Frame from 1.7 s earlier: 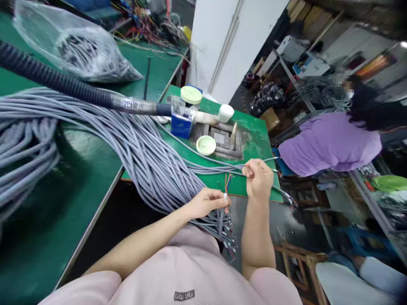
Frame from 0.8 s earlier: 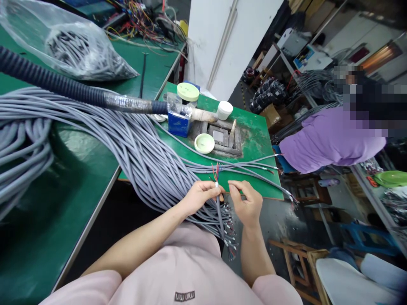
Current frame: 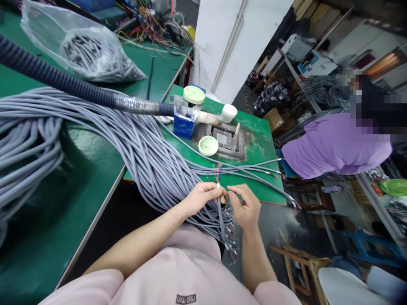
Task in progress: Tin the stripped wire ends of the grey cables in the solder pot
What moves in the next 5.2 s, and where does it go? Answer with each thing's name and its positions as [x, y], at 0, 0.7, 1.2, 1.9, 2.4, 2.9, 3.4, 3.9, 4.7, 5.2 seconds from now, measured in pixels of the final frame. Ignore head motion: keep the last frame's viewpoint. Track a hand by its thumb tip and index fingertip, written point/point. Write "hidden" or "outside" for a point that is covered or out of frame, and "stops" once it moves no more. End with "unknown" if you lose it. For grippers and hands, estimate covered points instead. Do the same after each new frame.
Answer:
grey cable with stripped coloured wires: [221, 217] [216, 226] [213, 221] [213, 226] [214, 226] [224, 216] [257, 163] [245, 153] [248, 152] [258, 141]
left hand: [224, 190]/[227, 194] [221, 201]/[225, 209] [217, 196]/[218, 204] [215, 199]/[215, 209] [215, 194]/[217, 203] [218, 179]/[220, 185] [213, 178]/[214, 177] stops
right hand: [231, 193]/[226, 190] [223, 178]/[222, 181] [222, 180]/[218, 180] [220, 181]/[218, 181] [218, 178]/[216, 180] [214, 200]/[213, 191] [234, 142]/[227, 143] [215, 133]/[214, 138] [220, 132]/[217, 137] [240, 122]/[236, 128]

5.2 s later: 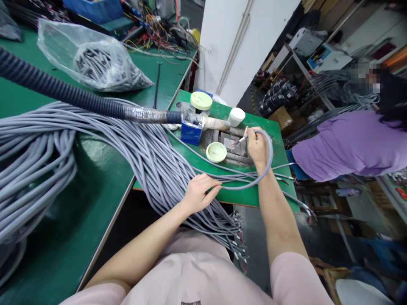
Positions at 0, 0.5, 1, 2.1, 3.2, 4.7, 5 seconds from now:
grey cable with stripped coloured wires: [270, 148] [264, 147] [277, 156] [250, 255] [248, 251] [247, 244] [247, 243]
left hand: [220, 188]/[223, 186] [220, 188]/[223, 187] [220, 187]/[223, 186] [248, 216]/[244, 230] [244, 213]/[243, 217] [236, 199]/[231, 204] [236, 200]/[230, 204]
right hand: [250, 128]/[245, 134] [245, 128]/[242, 134] [255, 137]/[249, 139] [238, 227]/[241, 240] [241, 222]/[235, 234] [240, 219]/[234, 230] [239, 219]/[233, 230]

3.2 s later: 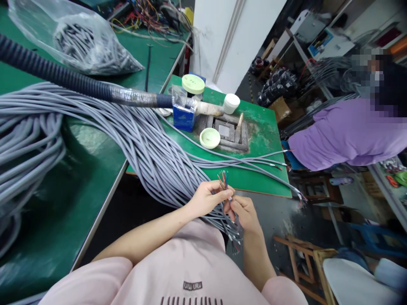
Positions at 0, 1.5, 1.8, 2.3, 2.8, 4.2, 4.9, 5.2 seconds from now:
grey cable with stripped coloured wires: [237, 225] [236, 219] [236, 219] [236, 219] [237, 220] [233, 219] [242, 221] [251, 205]
left hand: [233, 191]/[233, 196] [226, 179]/[222, 185] [226, 179]/[221, 185] [227, 179]/[223, 186] [225, 177]/[223, 183] [222, 174]/[217, 178] [224, 177]/[220, 180] [217, 170]/[216, 169]
right hand: [231, 201]/[225, 212] [231, 198]/[225, 209] [229, 198]/[224, 209] [227, 199]/[224, 204] [229, 192]/[226, 202] [222, 195]/[222, 203] [228, 181]/[224, 179] [230, 158]/[228, 160]

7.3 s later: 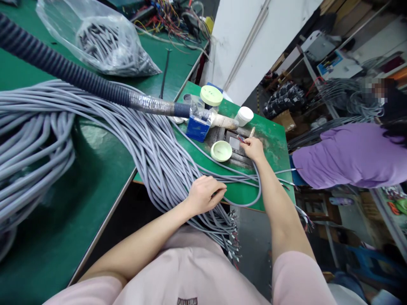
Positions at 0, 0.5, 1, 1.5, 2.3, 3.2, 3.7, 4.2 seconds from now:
grey cable with stripped coloured wires: [259, 183] [266, 184] [283, 264] hidden hidden hidden hidden hidden
grey cable with stripped coloured wires: hidden hidden hidden [240, 236] [307, 216] [244, 229] [242, 224] [241, 226]
left hand: [225, 190]/[226, 189] [225, 189]/[225, 189] [230, 190]/[229, 188] [234, 181]/[233, 178] [243, 208]/[244, 201] [249, 217]/[240, 218] [242, 200]/[235, 197] [240, 201]/[235, 198]
right hand: [241, 144]/[241, 147] [254, 143]/[255, 150] [318, 238]/[309, 239] [235, 226]/[229, 221] [296, 220]/[286, 206] [239, 218]/[235, 229] [238, 218]/[229, 222] [237, 218]/[229, 223]

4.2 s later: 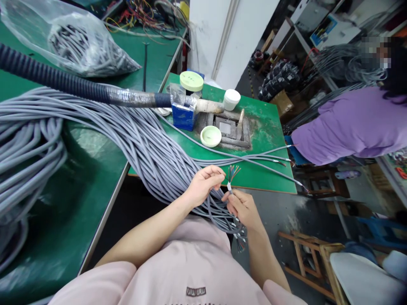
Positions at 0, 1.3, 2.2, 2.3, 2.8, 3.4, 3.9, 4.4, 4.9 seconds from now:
grey cable with stripped coloured wires: [232, 200] [230, 198] [228, 198] [228, 198] [228, 197] [242, 217] [242, 218] [251, 186] [250, 178]
left hand: [227, 176]/[224, 176] [230, 178]/[224, 175] [224, 178]/[219, 176] [224, 178]/[220, 175] [229, 177]/[222, 176] [232, 181]/[224, 182] [226, 176]/[222, 177] [214, 169]/[215, 170] [212, 168]/[215, 169]
right hand: [229, 194]/[223, 201] [226, 193]/[221, 200] [224, 194]/[220, 202] [224, 194]/[220, 201] [224, 194]/[220, 202] [228, 187]/[223, 175] [230, 178]/[227, 180] [221, 138]/[233, 145] [211, 136]/[220, 139]

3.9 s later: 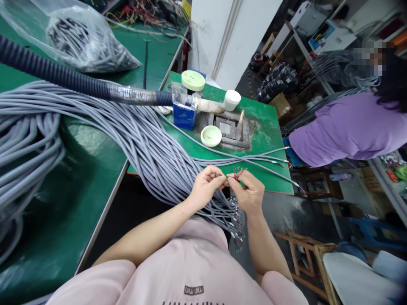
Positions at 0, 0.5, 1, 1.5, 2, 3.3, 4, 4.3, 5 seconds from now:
grey cable with stripped coloured wires: [242, 218] [251, 186] [250, 178] [250, 178] [255, 168] [254, 167] [245, 178] [245, 178] [250, 169]
left hand: [227, 175]/[222, 177] [214, 168]/[215, 169] stops
right hand: [231, 178]/[227, 179] [222, 138]/[233, 145] [212, 136]/[220, 139] [212, 136]/[217, 140] [232, 126]/[240, 131] [232, 125]/[239, 132] [210, 136]/[217, 141] [211, 136]/[216, 142] [231, 127]/[238, 133]

